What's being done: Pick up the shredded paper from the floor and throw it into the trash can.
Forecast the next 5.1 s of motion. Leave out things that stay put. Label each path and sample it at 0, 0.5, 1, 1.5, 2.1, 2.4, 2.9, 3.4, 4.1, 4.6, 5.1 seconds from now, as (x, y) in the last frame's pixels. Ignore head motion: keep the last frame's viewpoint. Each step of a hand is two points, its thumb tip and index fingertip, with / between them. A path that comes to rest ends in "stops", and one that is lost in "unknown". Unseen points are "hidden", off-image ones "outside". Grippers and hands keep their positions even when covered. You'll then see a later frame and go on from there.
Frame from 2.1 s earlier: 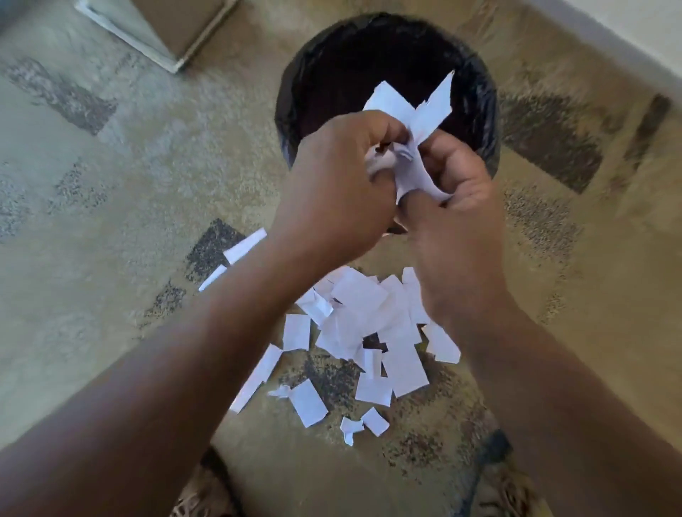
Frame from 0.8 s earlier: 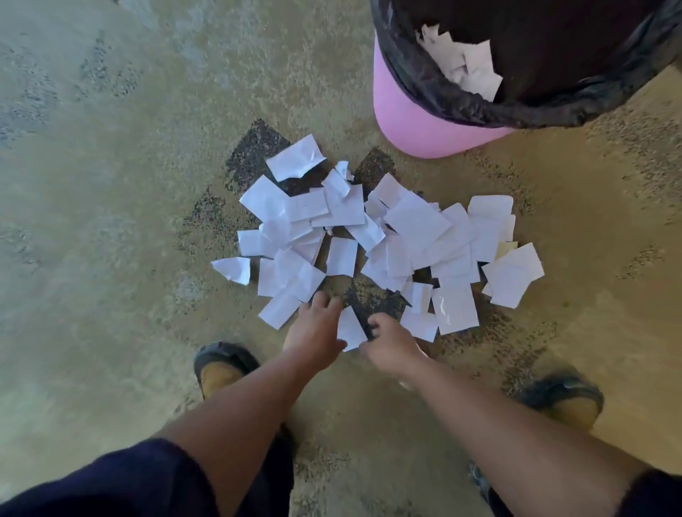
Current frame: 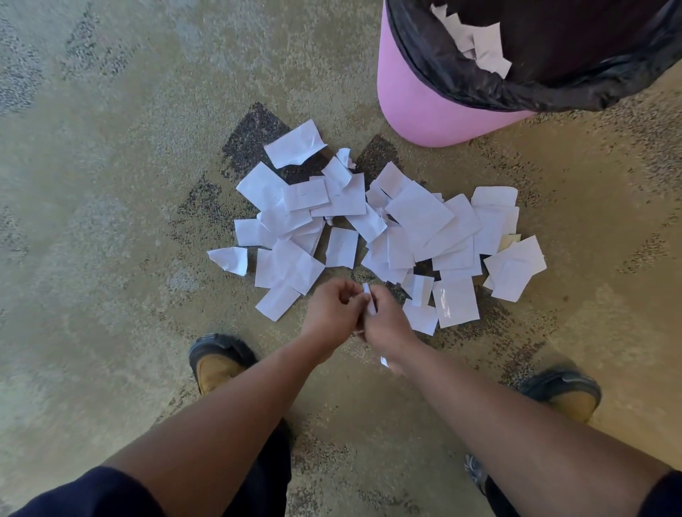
bunch of white paper scraps: (418, 213) (406, 208) (396, 233) (390, 229) (379, 254) (372, 256) (419, 178) outside (485, 22) stops
stack of white paper pieces: (515, 268) (515, 268) (515, 268) (515, 268) (515, 268) (515, 268) (515, 268) (515, 268) (515, 268) (534, 251) (508, 260)
left hand: (361, 294)/(361, 294) (363, 214)/(358, 230) (372, 267)/(366, 267) (395, 258)/(372, 243) (375, 270)/(369, 259) (364, 269)/(362, 253) (410, 197)/(411, 167) outside outside (438, 278)/(427, 262) (450, 255)/(427, 233)
right hand: (358, 300)/(352, 300) (430, 219)/(418, 209) (426, 238)/(419, 229) (399, 253)/(406, 233) (401, 262)/(400, 269) (391, 260)/(412, 255) (424, 216)/(444, 201) (548, 15)/outside (543, 57)/(546, 18) (498, 262)/(501, 251) (494, 271)/(541, 247)

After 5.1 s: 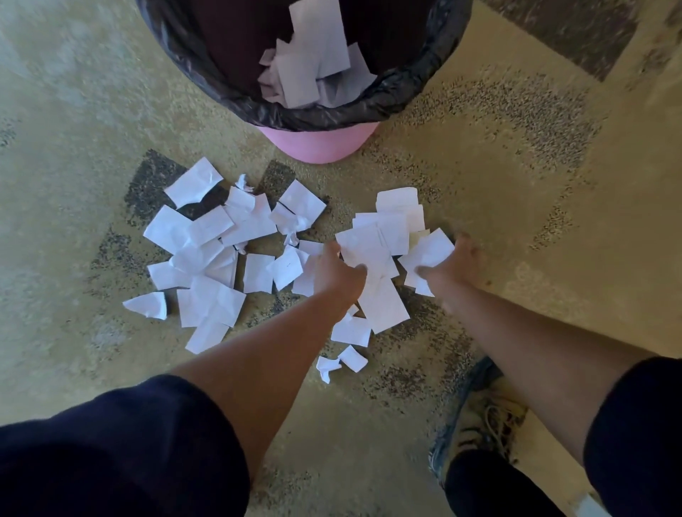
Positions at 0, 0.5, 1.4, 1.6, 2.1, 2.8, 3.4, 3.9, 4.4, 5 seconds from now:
stack of white paper pieces: (427, 256) (429, 245) (406, 227) (381, 237) (348, 229) (320, 56) (314, 67) stops
paper scraps with yellow strip: (394, 219) (394, 219) (394, 219) (394, 219) (394, 219) (394, 219) (394, 219) (367, 215) (364, 236) (364, 237)
left hand: (361, 263)/(340, 245) (361, 272)/(356, 274) (338, 253)/(340, 243) (335, 250)/(336, 245) (321, 220)/(315, 223) (253, 29)/(286, 18) (321, 203)/(335, 193) (358, 246)/(350, 224) (352, 249)/(349, 230) (357, 242)/(343, 228)
right hand: (413, 270)/(455, 238) (430, 239)/(450, 229) (405, 225)/(404, 213) (398, 225)/(399, 216) (389, 189)/(355, 198) (344, 50)/(313, 39) (401, 188)/(390, 179) (373, 237)/(392, 190) (370, 253)/(376, 244) (373, 242)/(375, 239)

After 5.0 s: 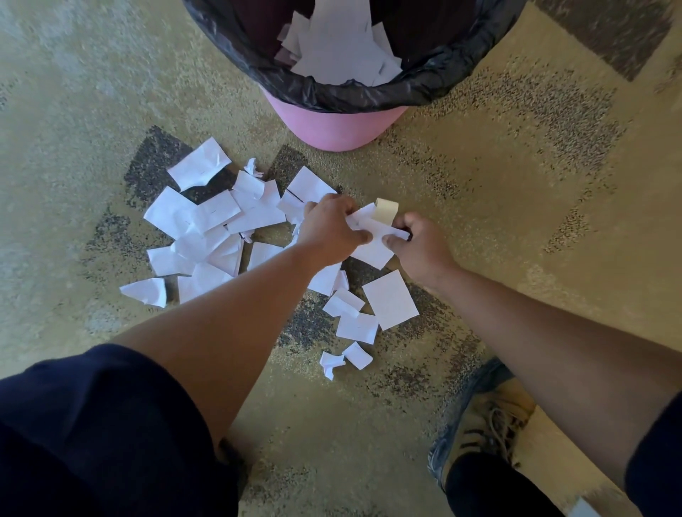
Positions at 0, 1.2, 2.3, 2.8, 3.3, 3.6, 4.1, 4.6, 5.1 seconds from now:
paper scraps with yellow strip: (375, 231) (348, 43) (338, 44) stops
bunch of white paper scraps: (390, 300) (390, 300) (379, 303) (394, 314) (355, 345) (352, 343) (380, 331) (339, 291) (329, 265)
left hand: (370, 236)/(356, 220) (292, 13)/(315, 29) (346, 363)/(334, 332) (331, 349)/(339, 352) (332, 326)/(346, 322) (333, 334)/(348, 309) (327, 316)/(326, 317) (322, 288)/(314, 283) (300, 268)/(286, 244)
right hand: (387, 237)/(389, 234) (393, 12)/outside (393, 320)/(388, 277) (398, 322)/(396, 306) (356, 356)/(358, 330) (361, 358)/(360, 338) (378, 335)/(380, 323) (321, 279)/(322, 284) (333, 267)/(339, 264)

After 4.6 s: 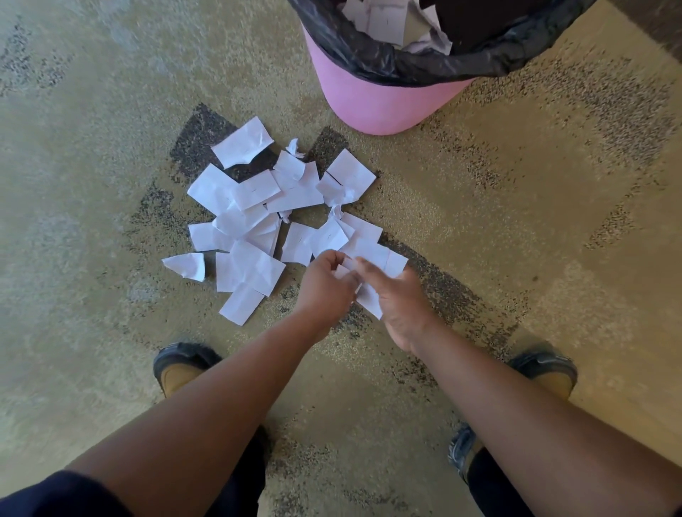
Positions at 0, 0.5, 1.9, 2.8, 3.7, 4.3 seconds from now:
bunch of white paper scraps: (373, 275) (361, 250) (466, 67) (402, 12) stops
stack of white paper pieces: (252, 270) (252, 270) (252, 270) (252, 270) (256, 259) (280, 273)
left hand: (359, 270)/(351, 265) (336, 250)/(323, 225) outside outside (266, 273)/(238, 221) (269, 271)/(259, 260)
right hand: (360, 260)/(359, 266) (369, 251)/(374, 248) (468, 50)/outside outside (353, 276)/(350, 268) (322, 248)/(322, 249)

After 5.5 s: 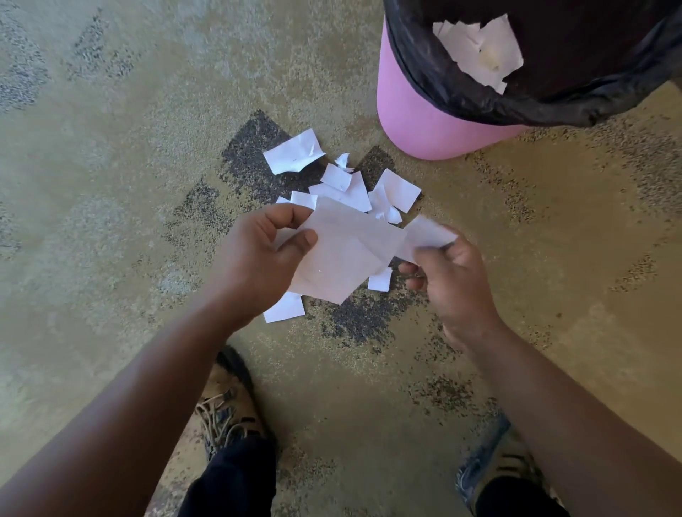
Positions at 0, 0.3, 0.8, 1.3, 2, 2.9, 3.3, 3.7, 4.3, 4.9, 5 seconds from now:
stack of white paper pieces: (341, 250) (356, 259) (411, 188) outside (480, 43) stops
bunch of white paper scraps: (325, 197) (325, 197) (325, 197) (325, 197) (325, 197) (325, 197) (325, 197) (325, 197) (319, 213) (306, 236) (310, 240)
left hand: (310, 232)/(324, 230) (334, 233)/(344, 223) (367, 162)/(379, 141) outside (428, 49)/(453, 45) (241, 278)/(240, 269) (287, 311)/(284, 309) (278, 311)/(279, 301) (301, 221)/(290, 225) (276, 240)/(279, 228) (288, 245)/(294, 234)
right hand: (416, 252)/(406, 236) (403, 249)/(383, 240) (462, 195)/(455, 186) outside (535, 34)/(524, 37) (392, 286)/(387, 281) (345, 273)/(341, 271) (341, 252)/(337, 253) (348, 214)/(350, 215) (346, 239)/(353, 213) (342, 241)/(337, 224)

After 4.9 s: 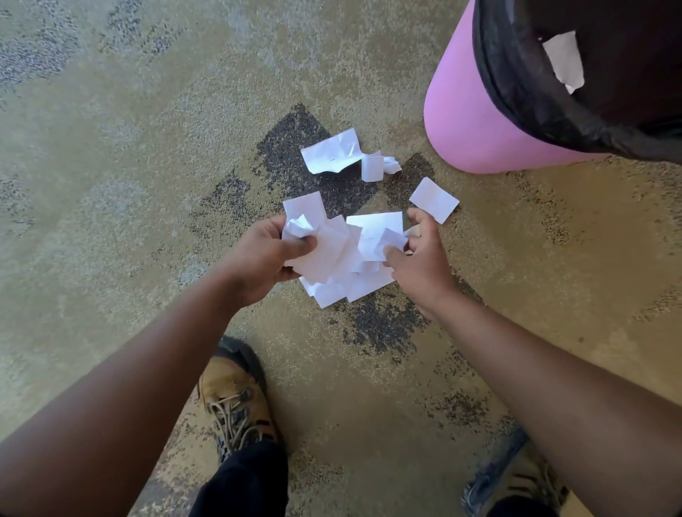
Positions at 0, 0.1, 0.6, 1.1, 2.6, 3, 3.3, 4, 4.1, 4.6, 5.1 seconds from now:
bunch of white paper scraps: (341, 241) (346, 245) (368, 235) (556, 141) (546, 58) (546, 58) (546, 58) (546, 58) (546, 58) hidden hidden
large torn white paper piece: (331, 152) (331, 152) (331, 152) (331, 152) (331, 152) (344, 151) (346, 146) (352, 162) (376, 156) outside outside
small white paper rectangle: (434, 200) (434, 200) (434, 200) (434, 200) (431, 194) (413, 202) (409, 222) (410, 234) (417, 211) (491, 153) (653, 28)
left hand: (316, 244)/(320, 232) (328, 250)/(335, 239) (365, 232)/(366, 211) (550, 105)/(663, 55) (388, 194)/(366, 126) (375, 190)/(385, 185) (359, 176)/(365, 170) (335, 175)/(330, 173) (351, 169)/(349, 169) outside (599, 55)/(604, 11)
right hand: (384, 248)/(394, 222) (381, 250)/(378, 232) (406, 236)/(394, 230) (632, 138)/(665, 104) (443, 241)/(427, 190) (430, 240)/(403, 213) (426, 239)/(426, 236) (428, 222)/(426, 223) (438, 208)/(432, 206) outside (663, 96)/(649, 66)

